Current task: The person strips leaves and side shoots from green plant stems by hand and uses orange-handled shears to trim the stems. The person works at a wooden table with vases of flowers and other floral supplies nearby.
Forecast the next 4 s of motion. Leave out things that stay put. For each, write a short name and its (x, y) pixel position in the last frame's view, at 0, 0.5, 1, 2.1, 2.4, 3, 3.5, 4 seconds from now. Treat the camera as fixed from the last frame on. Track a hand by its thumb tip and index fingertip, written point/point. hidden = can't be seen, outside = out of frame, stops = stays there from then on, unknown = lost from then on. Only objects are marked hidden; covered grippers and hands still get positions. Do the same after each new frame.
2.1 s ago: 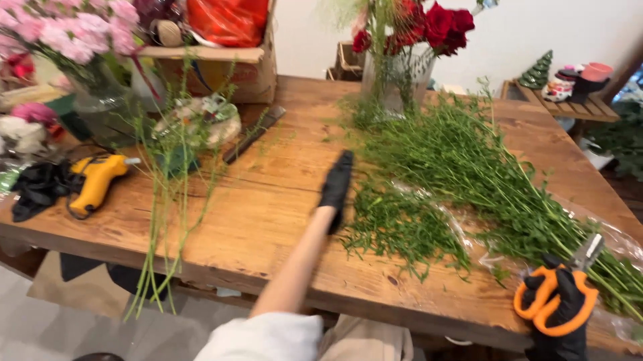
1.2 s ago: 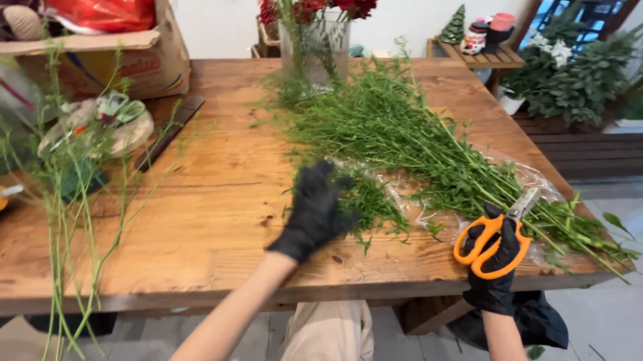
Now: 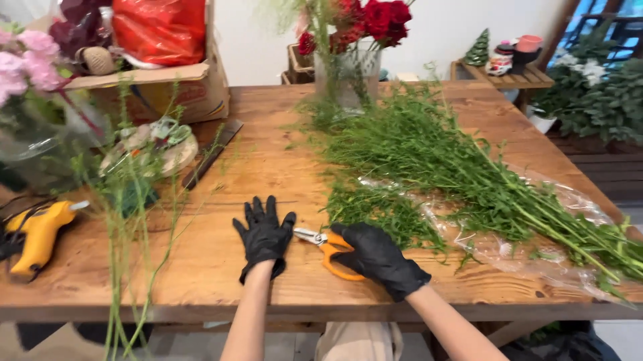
long branching green stem: hidden (522, 187) (555, 140) (363, 172) (338, 176) (329, 173) (334, 176) (342, 168)
left hand: (293, 214)/(271, 198) (291, 214)/(270, 198) (294, 212)/(272, 198) (313, 141)/(321, 136) (322, 144)/(324, 146) (313, 148)/(311, 151) (327, 158)/(317, 153) (323, 159)/(315, 145)
right hand: (335, 257)/(332, 225) (540, 197)/(540, 186) (576, 170)/(573, 160) (455, 216)/(454, 188) (337, 181)/(339, 140) (332, 181)/(338, 179) (339, 184)/(336, 172) (358, 177)/(362, 183)

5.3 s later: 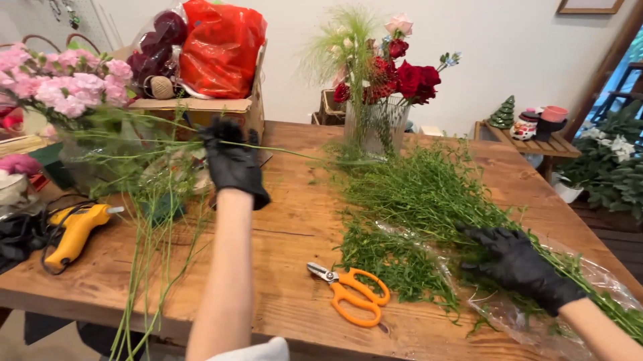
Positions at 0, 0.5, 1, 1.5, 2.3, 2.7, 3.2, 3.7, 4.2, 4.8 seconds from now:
long branching green stem: (291, 153) (387, 212) (400, 252) (376, 262) (335, 242) (335, 244) (337, 242) (330, 242) (324, 251) (320, 249)
left hand: (209, 133)/(214, 123) (359, 184)/(351, 165) (357, 288)/(371, 264) (306, 196)/(312, 196) (292, 203)/(299, 207) (316, 200)/(312, 206) (291, 195)/(294, 207) (287, 209)/(285, 209) (305, 202)/(301, 213) (289, 207)/(288, 215)
right hand: (466, 263)/(461, 230) (441, 267)/(428, 226) (461, 300)/(449, 279) (443, 296)/(428, 277) (298, 202)/(295, 213) (308, 215)/(304, 228) (349, 244)/(341, 240) (350, 261)/(346, 244) (330, 222)/(316, 214) (311, 240)/(312, 238)

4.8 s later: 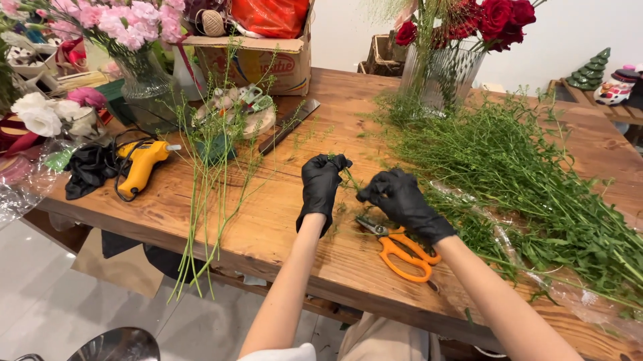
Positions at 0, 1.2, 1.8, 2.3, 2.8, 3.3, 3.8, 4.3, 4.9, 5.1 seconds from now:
long branching green stem: (372, 206) (396, 199) (398, 194) (394, 198) (387, 196) (374, 193) (381, 198) (388, 201) (392, 207) (392, 204)
left hand: (343, 159)/(341, 167) (384, 149)/(382, 149) (368, 145)/(360, 151) (358, 139)/(346, 145) (372, 141)/(364, 150) (353, 149)/(354, 155) (344, 148)/(346, 153) (371, 156)/(367, 154) (393, 160)/(383, 163) (385, 155)/(375, 160)
right hand: (363, 195)/(364, 194) (385, 151)/(372, 156) (396, 197)/(390, 197) (400, 213)/(395, 197) (386, 167)/(383, 144) (363, 175)/(364, 173) (376, 192)/(376, 174) (409, 159)/(394, 160) (387, 178)/(386, 183) (389, 190)/(388, 190)

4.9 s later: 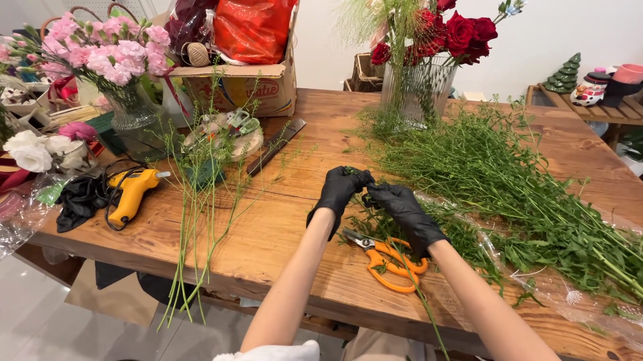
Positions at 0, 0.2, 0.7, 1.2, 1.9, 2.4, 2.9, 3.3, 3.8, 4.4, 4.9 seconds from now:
long branching green stem: (376, 219) (376, 216) (385, 211) (380, 205) (369, 211) (371, 211) (374, 214) (387, 210) (396, 198) (408, 201) (437, 202)
left hand: (374, 173)/(366, 176) (368, 169)/(358, 174) (329, 137)/(328, 148) (339, 155)/(340, 162) (352, 162)/(351, 160) (347, 156)/(343, 168) (351, 144)/(350, 156) (351, 157)/(355, 160) (371, 163)/(367, 172) (362, 140)/(353, 160) (370, 180)/(374, 172)
right hand: (369, 191)/(368, 196) (371, 202)/(370, 203) (382, 211)/(379, 199) (374, 208)/(377, 198) (351, 161)/(349, 156) (354, 168)/(356, 177) (366, 170)/(368, 169) (376, 192)/(376, 199) (399, 172)/(404, 170) (433, 241)/(423, 234) (470, 252)/(465, 236)

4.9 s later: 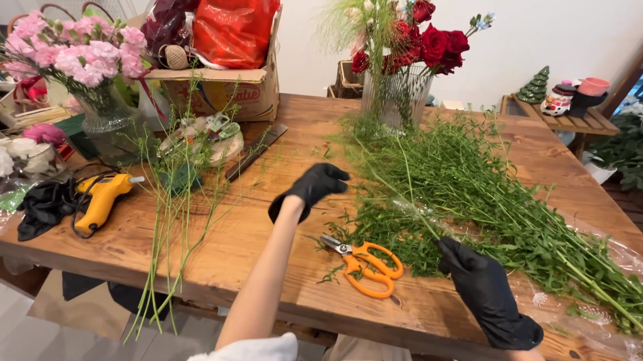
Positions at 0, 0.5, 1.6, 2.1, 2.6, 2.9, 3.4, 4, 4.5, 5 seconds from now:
long branching green stem: (413, 207) (419, 217) (409, 226) (412, 228) (428, 224) (436, 211) (417, 220) (409, 219) (513, 212) (552, 232)
left hand: (348, 185)/(352, 177) (341, 181)/(342, 185) (396, 215)/(402, 222) (421, 215)/(395, 205) (360, 188)/(367, 198) (385, 209)/(380, 200) (420, 225)/(408, 246) (417, 223)/(408, 229) (387, 240)/(388, 238) (402, 357)/outside
right hand: (445, 256)/(440, 240) (451, 273)/(447, 254) (437, 273)/(426, 272) (438, 274)/(430, 271) (450, 270)/(431, 273) (458, 266)/(437, 267) (436, 279)/(417, 275) (438, 292)/(419, 286) (511, 286)/(495, 280) (551, 303)/(532, 291)

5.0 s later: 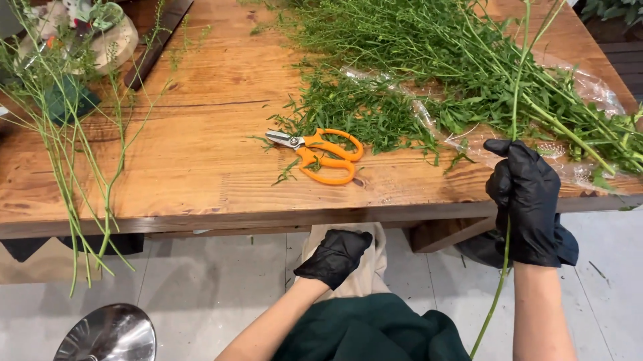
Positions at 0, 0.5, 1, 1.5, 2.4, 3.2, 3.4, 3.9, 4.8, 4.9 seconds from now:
long branching green stem: (520, 68) (525, 67) (535, 67) (489, 51) (375, 128) (372, 116) (370, 113) (365, 113) (364, 117) (376, 117)
left hand: (365, 237)/(378, 243) (358, 214)/(370, 183) (387, 251)/(389, 236) (347, 105)/(330, 112) (352, 84)/(344, 93) (334, 99)/(311, 62) (344, 86)/(328, 67) (319, 77)/(322, 65) (271, 66)/(285, 62) (240, 57)/(253, 62)
right hand: (513, 150)/(492, 143) (514, 150)/(494, 141) (524, 153)/(502, 143) (494, 155)/(469, 179) (422, 185)/(401, 199) (420, 179)/(406, 168) (418, 184)/(408, 169) (419, 182)/(402, 177) (416, 178)/(402, 182) (425, 174)/(410, 178)

